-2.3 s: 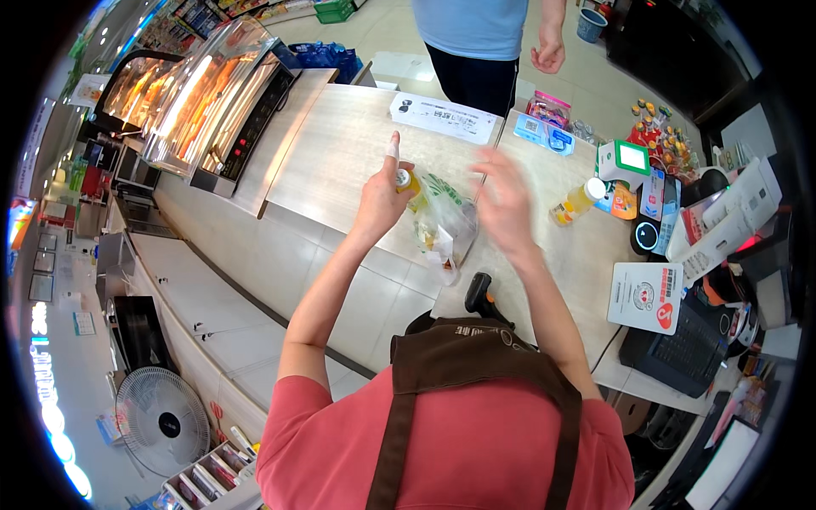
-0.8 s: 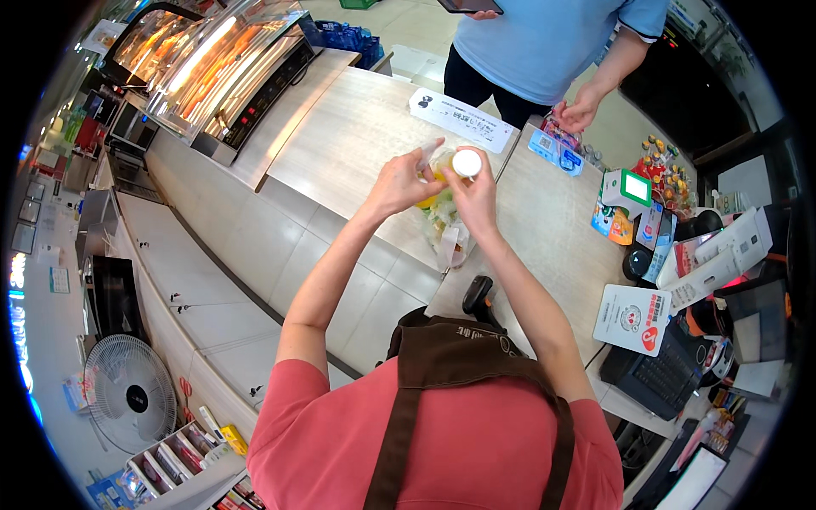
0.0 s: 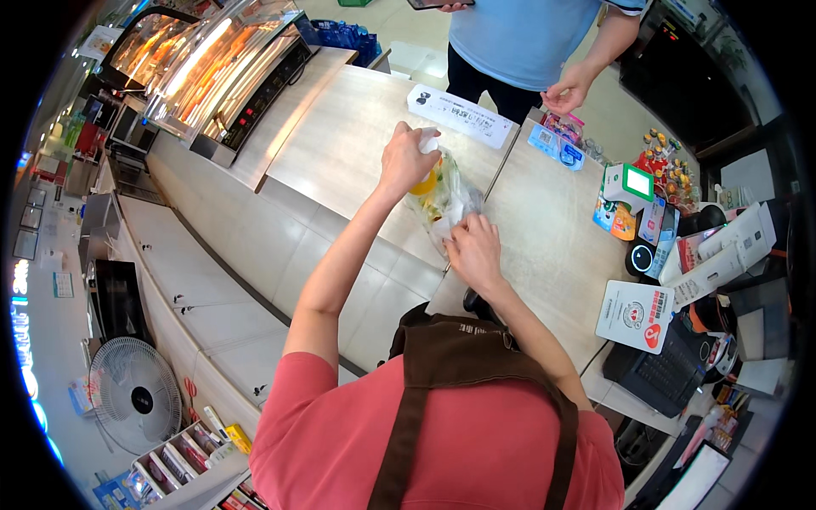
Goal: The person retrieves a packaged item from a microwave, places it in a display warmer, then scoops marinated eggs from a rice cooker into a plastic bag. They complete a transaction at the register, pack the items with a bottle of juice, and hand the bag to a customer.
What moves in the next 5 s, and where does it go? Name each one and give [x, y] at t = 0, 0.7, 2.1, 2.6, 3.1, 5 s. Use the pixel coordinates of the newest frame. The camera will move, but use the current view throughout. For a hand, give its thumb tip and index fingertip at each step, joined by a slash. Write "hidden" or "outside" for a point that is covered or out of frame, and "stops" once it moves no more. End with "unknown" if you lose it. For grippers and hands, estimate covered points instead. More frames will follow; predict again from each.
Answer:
clear plastic shopping bag with green print: [445, 204] [451, 176] [642, 39] hidden hidden hidden
yellow juice bottle with white cap: [425, 184] [440, 195] hidden hidden hidden hidden
yellow juice bottle with white cap: [445, 194] [451, 172] hidden hidden hidden hidden
black and orange barcode scanner: [477, 303] [477, 303] [477, 303] [477, 303] [504, 279] [555, 293]
left hand: [434, 154]/[434, 136] [456, 125]/[461, 126] [526, 214]/[537, 199] [472, 316]/[456, 292] [499, 283]/[470, 262] [494, 315]/[491, 293]
right hand: [446, 240]/[457, 225] [472, 119]/[461, 118] [643, 415]/[653, 407] [668, 407]/[680, 403] [670, 406]/[683, 398] [670, 403]/[683, 395]

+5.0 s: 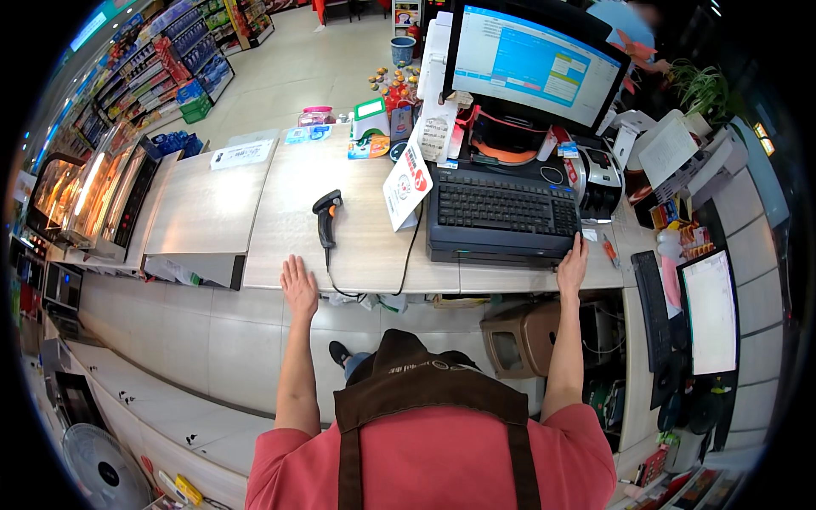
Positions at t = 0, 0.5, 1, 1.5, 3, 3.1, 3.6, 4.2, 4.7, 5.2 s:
dark cash drawer: [497, 255] [497, 255] [500, 274] [489, 267] hidden hidden hidden hidden hidden hidden
left hand: [311, 273]/[297, 257] [310, 276]/[298, 259] [306, 314]/[293, 294] [302, 413]/[295, 407] [134, 356]/[134, 357] [119, 341]/[118, 341] [89, 332]/[90, 334] [63, 327]/[64, 329] [57, 339]/[59, 343] [54, 347]/[55, 352]
right hand: [572, 251]/[579, 233] [536, 310]/[538, 310] [445, 289]/[439, 288] [453, 262]/[450, 266] [91, 317]/[89, 319] [88, 311]/[87, 313] [71, 298]/[71, 299] [53, 311]/[54, 313] [40, 366]/[39, 368] unknown

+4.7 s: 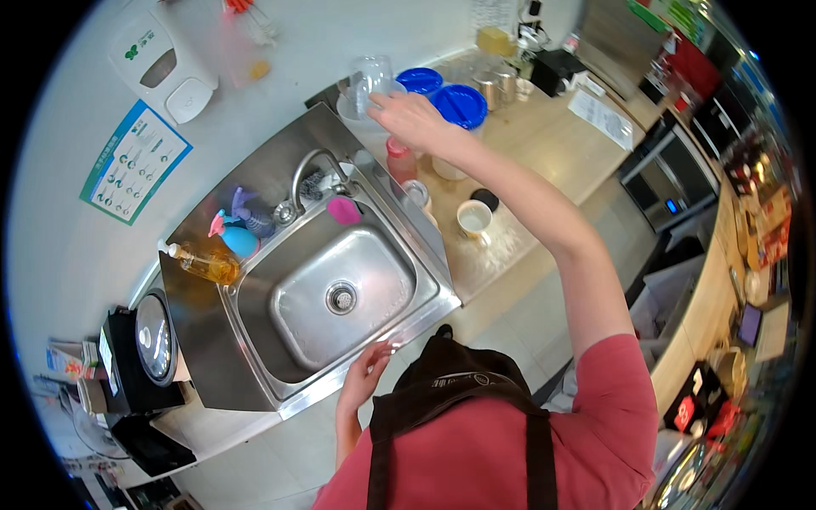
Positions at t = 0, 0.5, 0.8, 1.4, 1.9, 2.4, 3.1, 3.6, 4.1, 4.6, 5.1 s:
clear plastic measuring jug: [371, 82] [367, 76] [449, 18] [687, 250] [700, 255] [702, 235] [717, 249] [720, 218] [712, 157] [708, 123] [680, 92]
shiny steel rice cooker lid: [683, 473] [683, 473] [683, 473] [683, 473] [683, 473] [669, 481] [721, 420] [702, 314] [697, 322] hidden hidden
left hand: [387, 359]/[387, 343] [361, 336]/[357, 321] [461, 301]/[467, 277] [663, 246]/[662, 248] [689, 240]/[687, 244] [693, 220]/[691, 225] [702, 237]/[701, 241] [697, 215]/[696, 219] [690, 173]/[691, 177] [697, 154]/[698, 149] [676, 79]/[677, 70]
right hand: [389, 124]/[381, 118] [361, 94]/[362, 92] [488, 35]/[490, 37] [662, 253]/[667, 252] [707, 418]/[712, 422] [681, 490]/[679, 495] [723, 430]/[731, 427] [699, 321]/[705, 313] [697, 331]/[703, 321] [697, 150]/[692, 149] [671, 114]/[669, 117]

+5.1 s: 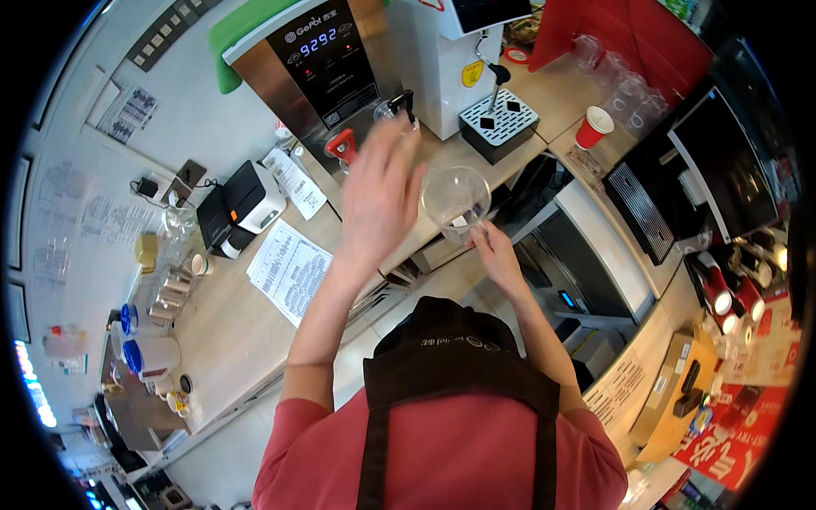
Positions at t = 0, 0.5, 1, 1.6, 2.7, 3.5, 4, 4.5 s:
clear plastic measuring jug: [455, 201] [424, 168] [427, 161] [430, 165] [415, 171] [383, 203] stops
black tap lever: [403, 103] [403, 111] [402, 120] [403, 121] [400, 103] stops
left hand: [417, 171]/[417, 138] [408, 118]/[413, 91] [415, 153]/[434, 120] [408, 163]/[437, 131] [366, 125]/[372, 96] [359, 200]/[366, 169] [353, 203]/[365, 172] [358, 197]/[367, 171]
right hand: [473, 231]/[471, 236] [441, 202]/[440, 206] [440, 204]/[443, 197] [469, 259]/[471, 250] [434, 209]/[438, 203] [415, 231]/[414, 228] [421, 239]/[423, 224] [426, 249]/[427, 235]

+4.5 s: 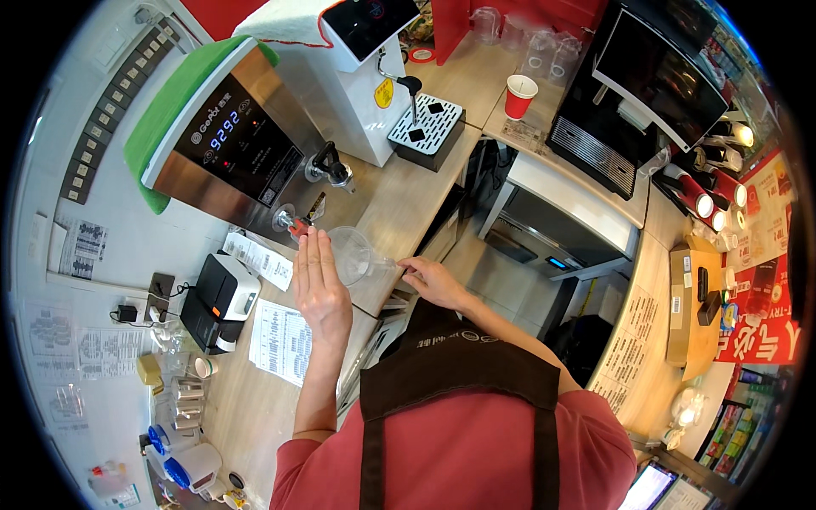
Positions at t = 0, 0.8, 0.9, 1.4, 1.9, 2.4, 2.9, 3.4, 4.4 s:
red paper cup: [519, 96] [519, 96] [519, 96] [519, 96] [518, 95] [536, 108] [615, 140] [611, 137] [605, 139]
right hand: [405, 278]/[402, 265] [407, 283]/[401, 273] [406, 284]/[401, 274] [456, 212]/[459, 195] [506, 108]/[535, 102] [518, 121]/[543, 110] [592, 144]/[620, 146] [593, 150]/[627, 158] [439, 264]/[431, 250]

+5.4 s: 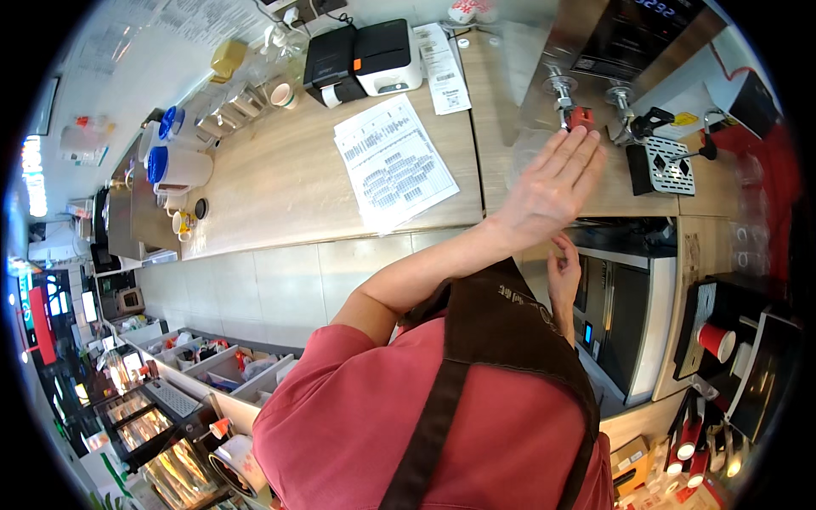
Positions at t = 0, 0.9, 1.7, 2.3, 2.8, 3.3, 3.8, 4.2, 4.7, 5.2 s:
red tap lever: [580, 120] [535, 106] [532, 103] [531, 103] [532, 102] [530, 101] [531, 104] [543, 116] [556, 101] [579, 105]
left hand: [574, 183]/[599, 151] [556, 152]/[589, 143] [559, 150]/[588, 141] [559, 150]/[588, 141] [560, 150]/[587, 143] [561, 149]/[586, 142] [555, 153]/[585, 144] [559, 134]/[595, 123] [562, 105]/[600, 89] [414, 209]/[423, 184]

